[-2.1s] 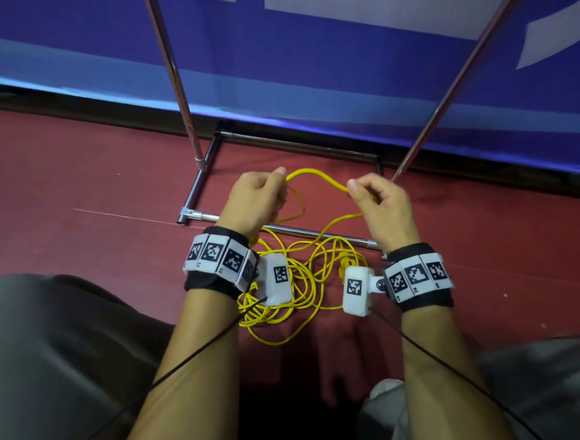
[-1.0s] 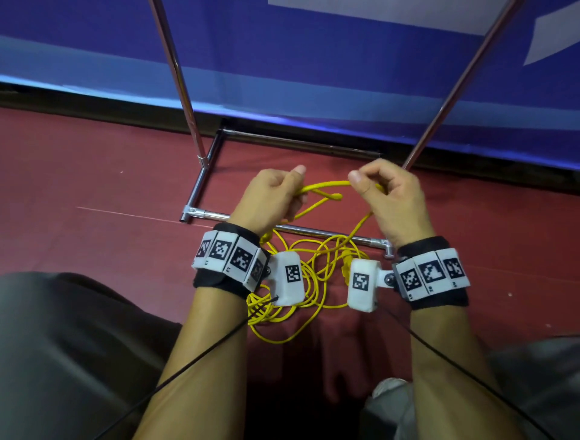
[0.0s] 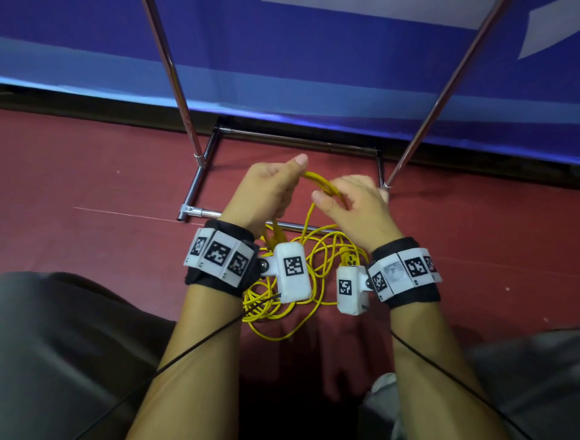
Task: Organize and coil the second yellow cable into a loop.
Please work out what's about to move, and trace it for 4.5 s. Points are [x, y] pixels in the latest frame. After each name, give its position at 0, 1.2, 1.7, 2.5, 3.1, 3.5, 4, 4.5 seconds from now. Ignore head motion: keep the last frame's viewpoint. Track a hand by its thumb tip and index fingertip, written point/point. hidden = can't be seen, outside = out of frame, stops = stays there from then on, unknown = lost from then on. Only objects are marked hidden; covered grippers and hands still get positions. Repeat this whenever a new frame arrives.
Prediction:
yellow extension cable: [314, 254] [306, 259] [311, 249] [326, 243] [326, 243] [302, 259] [325, 243] [315, 249]
left hand: [301, 159]/[282, 186] [240, 139]/[242, 166] [309, 170]/[306, 191] [345, 138]/[317, 181] [338, 69]/[308, 103] [311, 113]/[290, 156] [334, 125]/[316, 169] [322, 123]/[287, 142]
right hand: [320, 191]/[327, 205] [342, 198]/[346, 210] [307, 188]/[321, 183] [349, 153]/[345, 183] [353, 87]/[364, 129] [362, 135]/[378, 151] [335, 149]/[343, 162] [346, 161]/[361, 164]

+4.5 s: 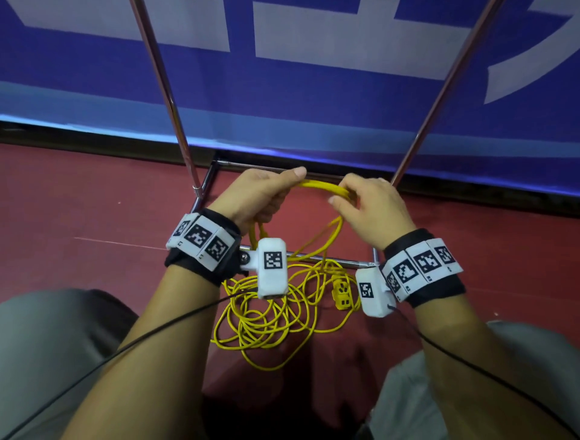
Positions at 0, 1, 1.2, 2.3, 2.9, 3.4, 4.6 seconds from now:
yellow extension cable: [301, 281] [301, 268] [301, 270] [295, 287] [315, 274] [309, 281] [294, 271]
left hand: [305, 169]/[274, 187] [295, 154]/[276, 177] [283, 142]/[266, 173] [252, 146]/[248, 182] [318, 158]/[307, 190] [330, 181]/[305, 201] [271, 142]/[265, 177]
right hand: [328, 200]/[341, 203] [324, 203]/[331, 174] [324, 202]/[325, 200] [340, 207]/[343, 206] [326, 188]/[351, 194] [328, 185]/[329, 195] [353, 174]/[349, 192]

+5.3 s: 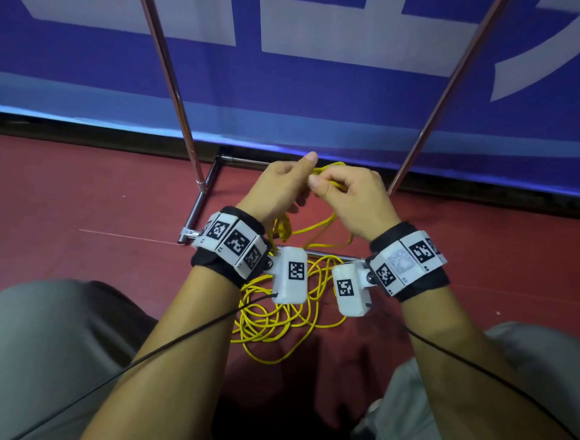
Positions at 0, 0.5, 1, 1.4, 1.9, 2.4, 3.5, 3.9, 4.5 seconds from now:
yellow extension cable: [312, 270] [294, 263] [307, 263] [304, 264] [294, 261] [303, 258] [322, 260] [285, 252] [297, 258]
left hand: [313, 152]/[308, 188] [297, 151]/[279, 185] [302, 144]/[280, 179] [306, 164]/[282, 185] [279, 145]/[260, 169] [290, 149]/[276, 172] [317, 148]/[324, 183] [257, 155]/[242, 176] [297, 185]/[292, 204]
right hand: [311, 176]/[317, 192] [345, 170]/[351, 187] [326, 207]/[338, 199] [333, 195]/[342, 192] [357, 161]/[347, 176] [341, 173]/[347, 194] [325, 169]/[343, 168] [349, 195]/[351, 207] [330, 202]/[332, 204]

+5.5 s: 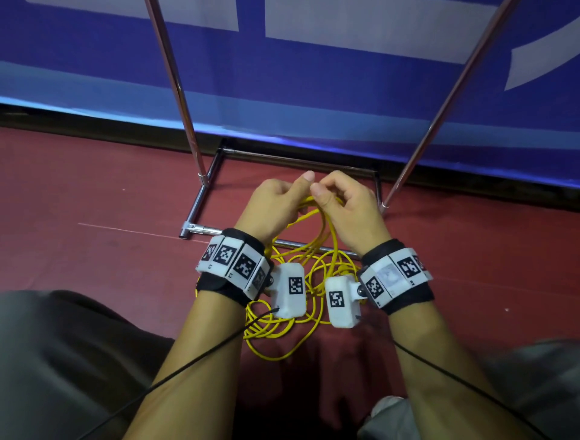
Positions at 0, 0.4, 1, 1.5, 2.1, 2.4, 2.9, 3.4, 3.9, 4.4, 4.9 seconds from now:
yellow extension cable: [309, 259] [306, 265] [303, 258] [305, 258] [296, 258] [293, 256] [288, 247] [304, 255] [307, 260] [305, 258] [286, 269]
left hand: [311, 171]/[304, 213] [300, 171]/[292, 211] [300, 161]/[288, 200] [297, 167]/[279, 199] [248, 155]/[233, 192] [270, 166]/[259, 192] [300, 171]/[305, 188] [312, 181]/[296, 198] [317, 191]/[301, 211] [311, 172]/[305, 213] [265, 160]/[267, 200]
right hand: [313, 186]/[319, 201] [338, 190]/[348, 204] [331, 215]/[342, 214] [332, 220]/[337, 201] [338, 210]/[352, 222] [343, 193]/[345, 197] [310, 204]/[310, 203] [343, 188]/[351, 211] [324, 189]/[336, 216] [311, 188]/[319, 205] [339, 183]/[358, 211]

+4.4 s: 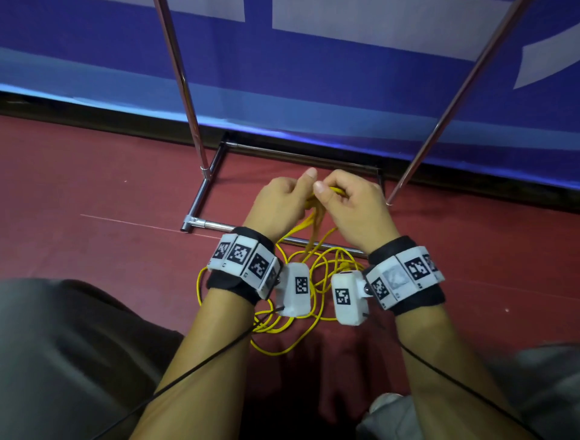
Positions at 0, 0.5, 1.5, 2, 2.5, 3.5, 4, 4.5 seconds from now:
yellow extension cable: [310, 254] [290, 264] [314, 256] [319, 261] [291, 238] [318, 254] [319, 255] [300, 248]
left hand: [318, 167]/[311, 209] [272, 154]/[272, 195] [299, 162]/[284, 197] [324, 174]/[312, 209] [254, 134]/[251, 169] [333, 182]/[317, 200] [320, 172]/[306, 193] [277, 152]/[273, 179]
right hand: [318, 184]/[325, 201] [346, 179]/[364, 208] [349, 184]/[353, 214] [322, 187]/[334, 203] [353, 200]/[359, 230] [323, 193]/[343, 196] [336, 185]/[338, 202] [345, 190]/[346, 205]

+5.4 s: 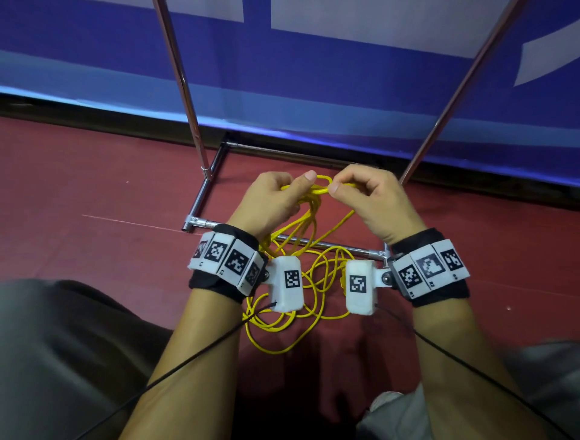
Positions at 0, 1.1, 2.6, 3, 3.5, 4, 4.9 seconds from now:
yellow extension cable: [299, 249] [317, 252] [295, 244] [308, 251] [317, 247] [277, 247] [317, 243]
left hand: [313, 170]/[298, 202] [322, 163]/[300, 204] [295, 158]/[288, 181] [297, 164]/[293, 186] [282, 155]/[272, 178] [276, 172]/[270, 175] [308, 175]/[293, 174]
right hand: [330, 187]/[332, 194] [327, 179]/[340, 206] [349, 178]/[355, 192] [339, 179]/[335, 183] [333, 199]/[349, 215] [327, 210]/[323, 208] [345, 187]/[353, 208]

